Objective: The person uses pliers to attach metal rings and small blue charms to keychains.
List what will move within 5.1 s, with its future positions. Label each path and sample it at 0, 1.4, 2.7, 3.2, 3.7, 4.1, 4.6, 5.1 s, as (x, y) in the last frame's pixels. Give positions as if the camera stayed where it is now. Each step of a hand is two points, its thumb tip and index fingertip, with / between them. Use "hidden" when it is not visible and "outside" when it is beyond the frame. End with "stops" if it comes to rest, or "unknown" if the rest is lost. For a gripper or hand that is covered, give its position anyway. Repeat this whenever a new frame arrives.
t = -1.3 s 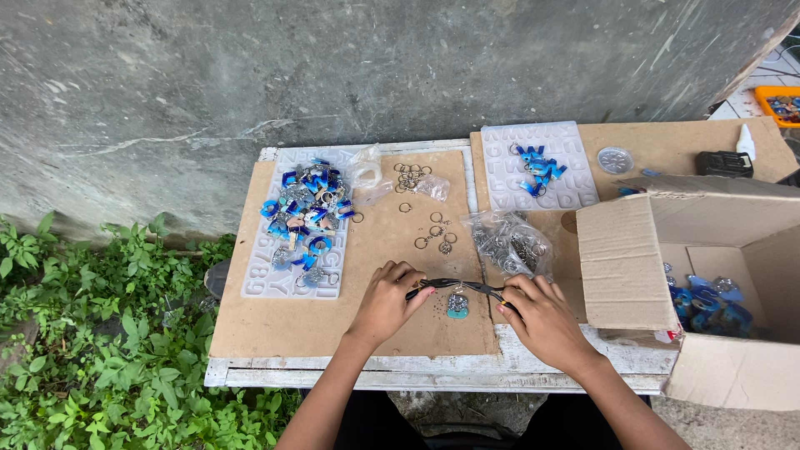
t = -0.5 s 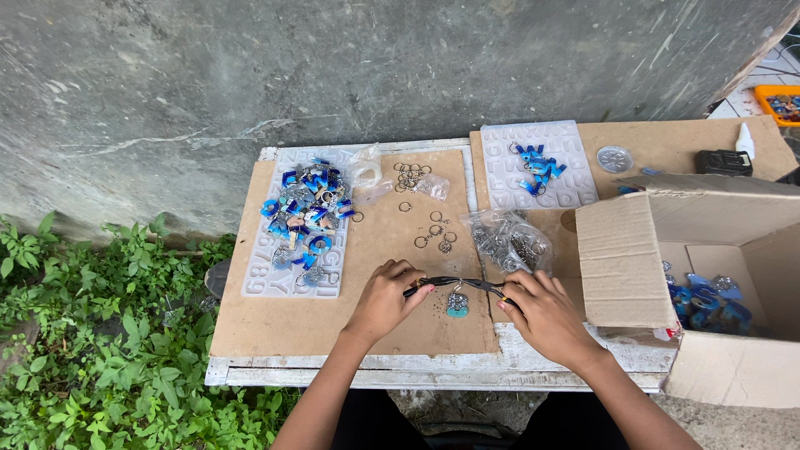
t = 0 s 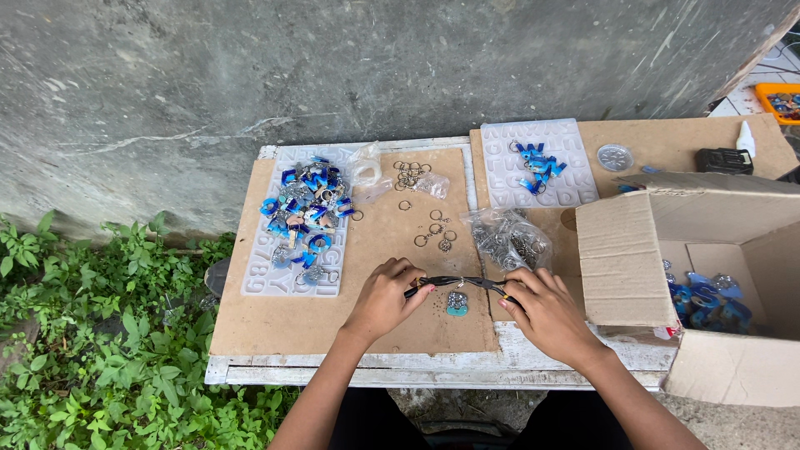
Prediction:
black-handled pliers: (429, 283) (428, 281) (432, 280) (430, 279) (429, 280) (428, 281) (426, 279) (411, 274)
left hand: (429, 286)/(422, 282) (427, 287)/(422, 282) (431, 285)/(429, 284) (431, 282)/(430, 284) (432, 283)/(433, 288) (431, 283)/(435, 290) (425, 282)/(429, 285) (414, 276)/(406, 273)

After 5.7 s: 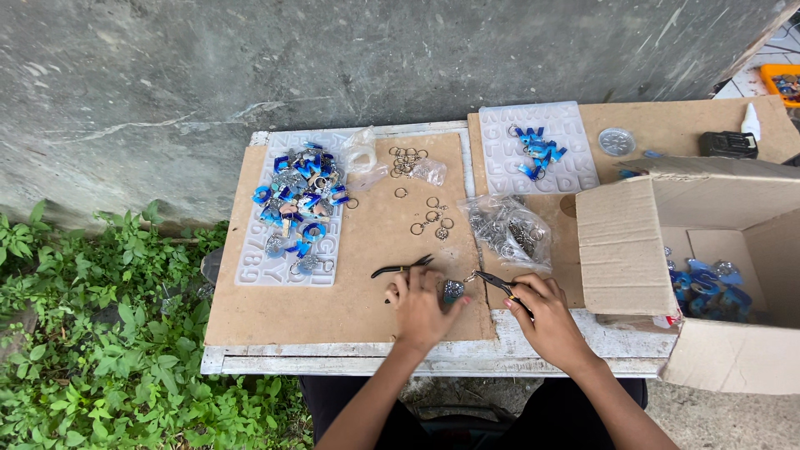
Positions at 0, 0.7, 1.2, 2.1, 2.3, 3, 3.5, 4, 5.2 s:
black-handled pliers: (404, 267) (404, 267) (404, 267) (404, 267) (404, 267) (404, 267) (405, 270) (389, 261) (420, 280)
black-handled pliers: (502, 285) (492, 290) (490, 288) (488, 284) (488, 285) (488, 284) (489, 284) (488, 281) (486, 275)
teal and silver glitter charm: (452, 291) (444, 276) (451, 271) (447, 270) (446, 269) (445, 271) (459, 281) (457, 276) (451, 276)
left hand: (461, 299)/(440, 281) (449, 293)/(441, 267) (444, 279)/(445, 264) (444, 277)/(442, 260) (444, 279)/(445, 257) (443, 282)/(448, 253) (415, 290)/(394, 257) (386, 265)/(379, 268) (419, 275)/(422, 274)
right hand: (508, 299)/(512, 304) (497, 305)/(501, 308) (492, 299)/(497, 306) (492, 296)/(497, 300) (491, 297)/(496, 301) (493, 297)/(498, 302) (494, 299)/(499, 303) (493, 297)/(497, 300) (501, 290)/(501, 291)

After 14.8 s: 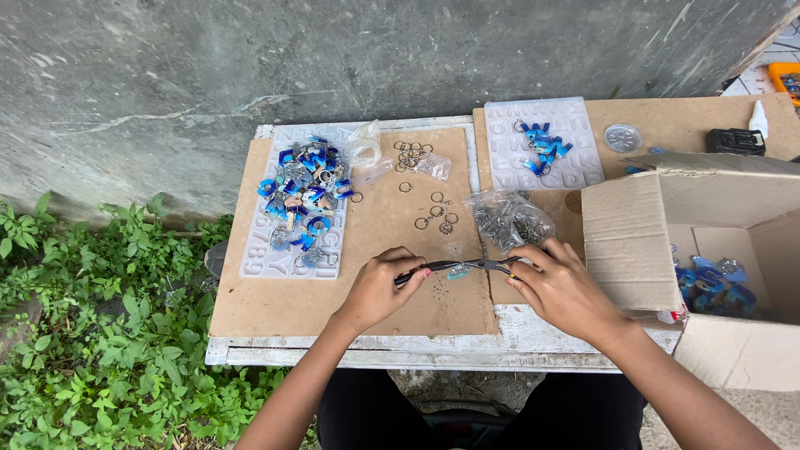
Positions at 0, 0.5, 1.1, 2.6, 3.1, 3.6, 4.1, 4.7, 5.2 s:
black-handled pliers: (426, 267) (428, 269) (428, 260) (427, 264) (428, 264) (425, 265) (429, 269) (435, 272) (442, 277)
right hand: (513, 281)/(511, 277) (514, 282)/(509, 278) (515, 277)/(512, 272) (515, 275)/(515, 271) (516, 275)/(513, 270) (515, 278)/(512, 276) (517, 285)/(514, 285) (514, 291)/(513, 290) (513, 294)/(515, 296)

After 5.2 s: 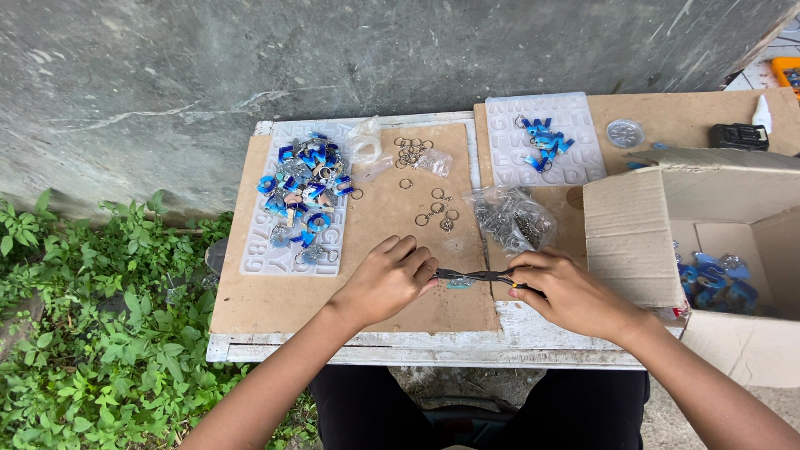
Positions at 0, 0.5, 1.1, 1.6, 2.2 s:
black-handled pliers: (442, 274) (445, 276) (414, 255) (427, 257) (412, 256)
black-handled pliers: (495, 276) (496, 279) (489, 273) (472, 284) (481, 283)
teal and silver glitter charm: (459, 283) (460, 285) (459, 266) (447, 270) (438, 269)
left hand: (433, 279)/(429, 266) (435, 279)/(430, 269) (413, 259)/(416, 260) (433, 265)/(426, 252) (437, 269)/(440, 256)
right hand: (514, 291)/(516, 293) (512, 296)/(515, 298) (501, 291)/(504, 290) (473, 297)/(477, 302) (480, 293)/(487, 297)

